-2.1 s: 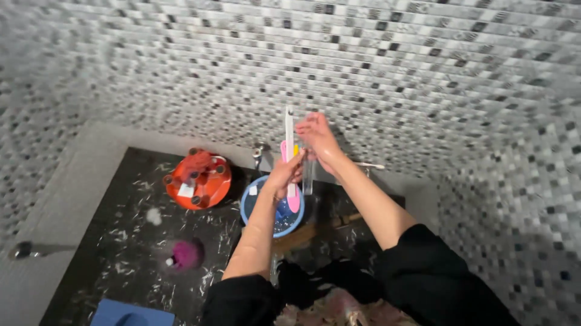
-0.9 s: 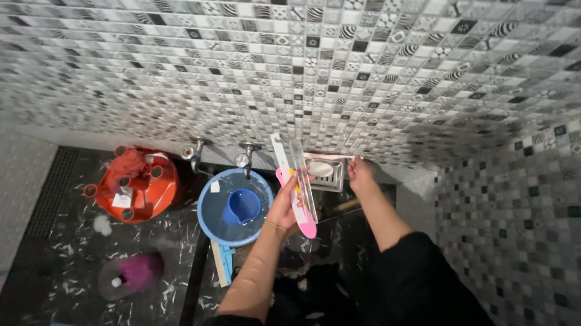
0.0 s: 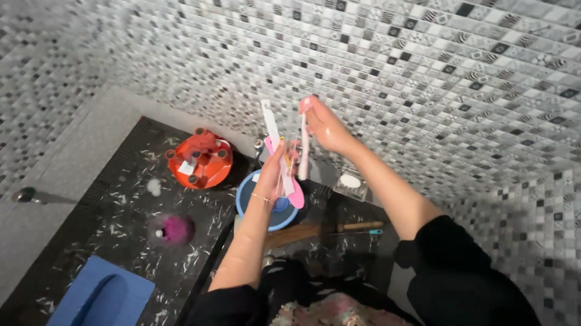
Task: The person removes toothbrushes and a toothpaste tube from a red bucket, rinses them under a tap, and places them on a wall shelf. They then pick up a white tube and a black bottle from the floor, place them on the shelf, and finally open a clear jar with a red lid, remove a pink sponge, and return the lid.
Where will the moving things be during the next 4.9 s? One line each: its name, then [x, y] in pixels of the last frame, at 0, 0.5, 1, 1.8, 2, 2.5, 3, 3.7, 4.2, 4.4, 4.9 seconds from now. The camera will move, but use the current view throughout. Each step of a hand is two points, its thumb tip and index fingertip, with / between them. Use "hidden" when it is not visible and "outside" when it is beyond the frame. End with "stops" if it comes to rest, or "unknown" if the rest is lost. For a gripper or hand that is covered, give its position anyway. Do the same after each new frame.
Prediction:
pale pink toothbrush: [305, 140] [258, 143] [234, 157] [228, 168] [237, 175] [244, 176] [219, 163] stops
white and clear toothbrush case: [277, 145] [247, 136] [223, 138] [219, 139] [224, 141] [222, 116] [233, 123] [234, 154] stops
flat pink plastic brush: [286, 177] [267, 176] [248, 179] [244, 184] [248, 183] [253, 190] [242, 184] [247, 186] [232, 174] [230, 175] [235, 180]
yellow toothbrush: [283, 145] [253, 135] [231, 138] [228, 141] [236, 145] [244, 147] [213, 145] [216, 147] [222, 146] [216, 142] [216, 144]
left hand: [284, 140]/[296, 143] [253, 134]/[268, 139] [233, 139]/[250, 135] [231, 143]/[247, 139] [240, 146]/[250, 147] [247, 149]/[261, 147] [215, 144]/[233, 141] [218, 143]/[237, 151] [227, 143]/[235, 153] [220, 143]/[232, 153] [220, 141]/[241, 149]
right hand: [306, 106]/[300, 113] [269, 89]/[263, 95] [240, 118]/[230, 109] [219, 111]/[219, 108] [213, 131]/[223, 123] [207, 105]/[212, 95] [221, 96]/[232, 93] [226, 127]/[234, 127] [236, 109]/[233, 124] [226, 114]/[221, 118] [226, 110]/[218, 117]

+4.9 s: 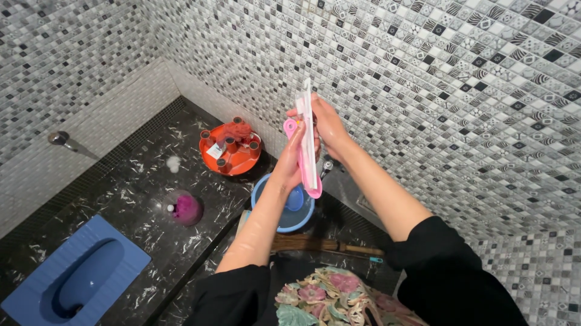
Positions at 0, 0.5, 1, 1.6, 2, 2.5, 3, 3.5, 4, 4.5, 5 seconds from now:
pale pink toothbrush: [304, 140] [303, 138] [303, 138] [312, 136] [315, 134] [319, 132] [323, 130] [331, 123] [340, 117] [349, 111] [346, 112]
white and clear toothbrush case: [309, 135] [306, 134] [307, 134] [314, 131] [315, 131] [315, 127] [325, 124] [333, 121] [343, 126] [352, 110] [348, 110]
flat pink plastic brush: [302, 160] [300, 157] [299, 154] [301, 157] [302, 154] [301, 154] [302, 169] [310, 164] [326, 146] [311, 155] [311, 154]
yellow toothbrush: [295, 123] [294, 124] [295, 127] [303, 124] [306, 126] [305, 127] [309, 167] [317, 150] [329, 150] [280, 161] [281, 159]
left hand: [300, 121]/[314, 133] [298, 120]/[313, 132] [303, 124]/[314, 134] [308, 123]/[320, 130] [318, 123]/[324, 136] [320, 123]/[326, 138] [315, 136]/[325, 146] [337, 141]/[334, 152] [348, 156]/[342, 162] [337, 148]/[328, 143] [335, 148]/[327, 142]
right hand: [314, 93]/[300, 99] [314, 91]/[291, 98] [313, 94]/[293, 97] [332, 91]/[306, 96] [321, 95]/[310, 103] [332, 87]/[309, 96] [348, 83]/[328, 85] [347, 79]/[334, 87] [359, 73]/[338, 89] [392, 72]/[353, 77] [350, 77]/[353, 81]

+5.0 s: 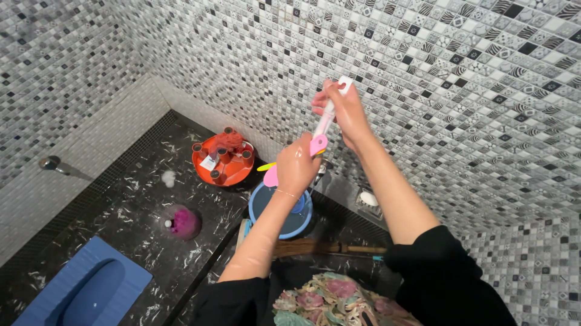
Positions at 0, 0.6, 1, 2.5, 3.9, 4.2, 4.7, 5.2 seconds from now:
pale pink toothbrush: [327, 118] [327, 103] [340, 84] hidden outside hidden hidden hidden
white and clear toothbrush case: [329, 115] [328, 100] [343, 78] hidden hidden hidden hidden hidden
flat pink plastic brush: [296, 161] [304, 151] [310, 137] outside outside outside outside outside
yellow toothbrush: [266, 168] [277, 165] [314, 136] outside outside outside outside outside
left hand: [320, 154]/[311, 148] [332, 141]/[318, 143] [337, 138]/[330, 154] outside outside outside outside outside
right hand: [327, 83]/[332, 86] [337, 88]/[333, 88] [361, 49]/[355, 50] outside outside outside outside outside

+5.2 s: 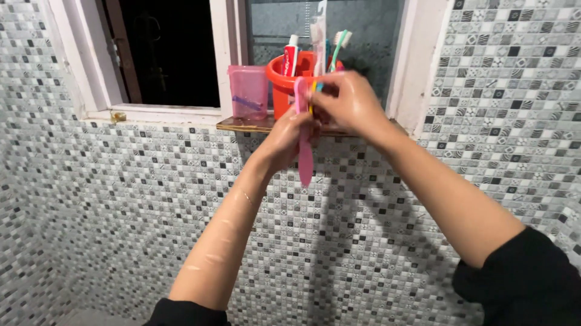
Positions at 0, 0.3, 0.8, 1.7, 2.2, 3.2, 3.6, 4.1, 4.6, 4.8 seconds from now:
flat pink plastic brush: [304, 136] [275, 79] [262, 105] [302, 41] [332, 34] [281, 53] [282, 53] [292, 37] [293, 49] [277, 58]
yellow toothbrush: [312, 101] [351, 20] [325, 65] [316, 52] stops
left hand: [313, 123]/[318, 112] [273, 54]/[290, 58] [254, 61]/[279, 91] [253, 24]/[296, 32] [320, 79]/[319, 87] [282, 78]/[281, 76] [280, 75]/[280, 75] [271, 67]/[275, 72] [277, 65]/[276, 66] [282, 66]/[281, 66]
right hand: [306, 101]/[308, 90] outside [325, 56]/[334, 65] [309, 26]/[307, 22] [352, 9]/outside [283, 59]/[308, 72] [287, 66]/[296, 48] outside/[304, 9] [297, 39]/[304, 31] [299, 44]/[302, 41]

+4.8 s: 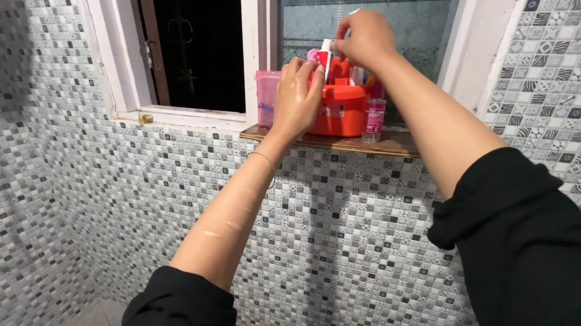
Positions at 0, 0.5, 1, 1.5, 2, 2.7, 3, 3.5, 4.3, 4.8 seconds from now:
left hand: [321, 70]/[319, 70] [333, 83]/[324, 78] [338, 120]/[337, 119] [283, 202]/[297, 208] [282, 232]/[288, 247] outside/[330, 307] outside outside outside outside
right hand: [339, 46]/[342, 43] [345, 46]/[335, 48] [298, 115]/[289, 101] [296, 181]/[275, 172] [274, 254]/[259, 253] [309, 280]/[315, 301] [297, 295]/[299, 319] outside outside outside

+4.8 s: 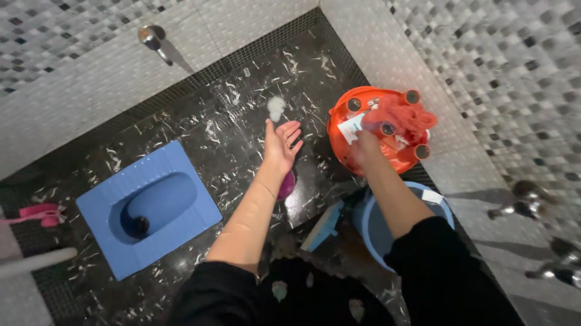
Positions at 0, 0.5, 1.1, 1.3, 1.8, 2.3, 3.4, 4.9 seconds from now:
white tube with orange cap: [354, 126] [358, 132] [342, 126] [276, 153] [229, 180] [224, 197] outside outside
small black bottle: hidden hidden hidden hidden hidden [270, 174] [347, 203] outside
left hand: [265, 119]/[295, 119] [257, 138]/[282, 137] [282, 136]/[299, 147] [273, 136]/[283, 143] [236, 165]/[236, 170] [228, 179]/[228, 184] [305, 281]/[328, 211] outside
right hand: [354, 129]/[355, 131] [349, 128]/[354, 134] [342, 124]/[357, 129] [283, 160]/[286, 164] [269, 176]/[270, 173] [268, 180]/[275, 177] [338, 225]/[339, 215] outside

